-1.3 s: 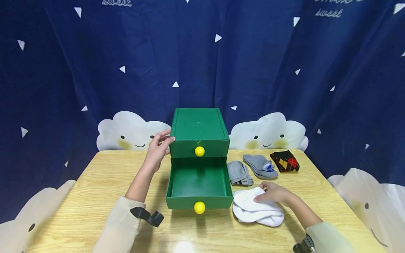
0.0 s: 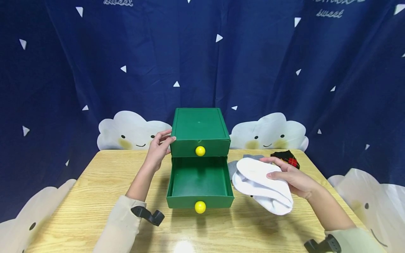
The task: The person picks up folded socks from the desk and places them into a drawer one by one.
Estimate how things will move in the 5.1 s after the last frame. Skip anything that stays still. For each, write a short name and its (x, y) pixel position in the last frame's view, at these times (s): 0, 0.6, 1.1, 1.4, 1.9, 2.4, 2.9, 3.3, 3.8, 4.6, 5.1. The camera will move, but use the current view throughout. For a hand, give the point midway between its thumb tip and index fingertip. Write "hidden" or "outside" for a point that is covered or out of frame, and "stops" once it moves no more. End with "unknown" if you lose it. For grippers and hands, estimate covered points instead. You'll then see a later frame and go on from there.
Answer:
white folded socks: (262, 185) (244, 178) (224, 181) (215, 179) (202, 177) (195, 174) (191, 173) stops
right hand: (265, 168) (248, 162) (227, 164) (220, 165) (210, 165) (204, 162) (203, 162) (199, 164) (203, 166) (222, 155) (244, 154)

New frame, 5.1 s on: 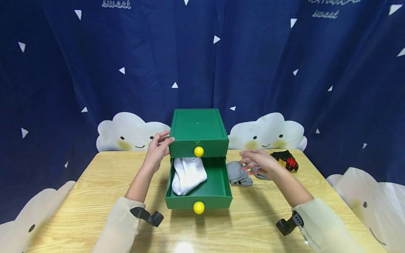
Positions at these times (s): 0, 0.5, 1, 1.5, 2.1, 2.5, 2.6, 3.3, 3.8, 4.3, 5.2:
gray folded socks with black stripes: (239, 174) (239, 174) (240, 173) (239, 173) (246, 170) (249, 167) (250, 166) (249, 166) (237, 168) (218, 176) (210, 185)
right hand: (243, 153) (250, 164) (246, 171) (244, 169) (251, 166) (256, 162) (257, 161) (256, 159) (242, 160) (220, 167) (211, 179)

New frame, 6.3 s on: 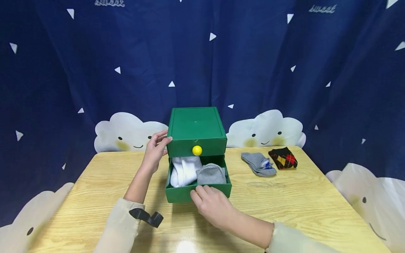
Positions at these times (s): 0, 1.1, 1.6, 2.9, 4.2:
green drawer with yellow knob: (198, 193) (197, 164) stops
green drawer with yellow knob: hidden (195, 177) (196, 177) (199, 211) (200, 211)
right hand: (198, 194) (200, 169) (199, 176) (201, 217) (268, 162)

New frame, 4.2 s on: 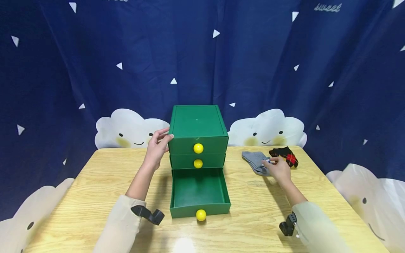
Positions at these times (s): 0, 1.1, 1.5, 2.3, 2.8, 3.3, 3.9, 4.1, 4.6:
gray socks with blue pattern: (258, 162) (259, 167) (258, 170) (259, 168) (249, 177) (235, 181) (215, 185) (206, 186) (195, 188)
right hand: (268, 161) (269, 168) (265, 168) (268, 161) (257, 168) (242, 170) (222, 174) (215, 176) (203, 178)

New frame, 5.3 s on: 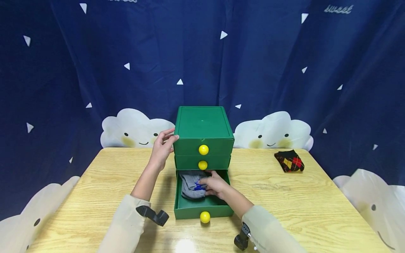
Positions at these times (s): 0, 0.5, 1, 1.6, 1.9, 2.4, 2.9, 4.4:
right hand: (204, 177) (203, 177) (206, 178) (235, 167) (266, 160) (304, 168) (305, 169) (298, 166)

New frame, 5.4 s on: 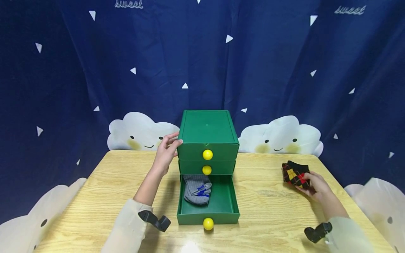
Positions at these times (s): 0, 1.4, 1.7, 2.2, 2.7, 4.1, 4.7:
black argyle socks: (296, 174) (273, 173) (265, 178) (249, 187) (228, 195) (212, 192) (215, 195)
right hand: (302, 174) (285, 167) (277, 172) (258, 179) (238, 186) (220, 184) (224, 184)

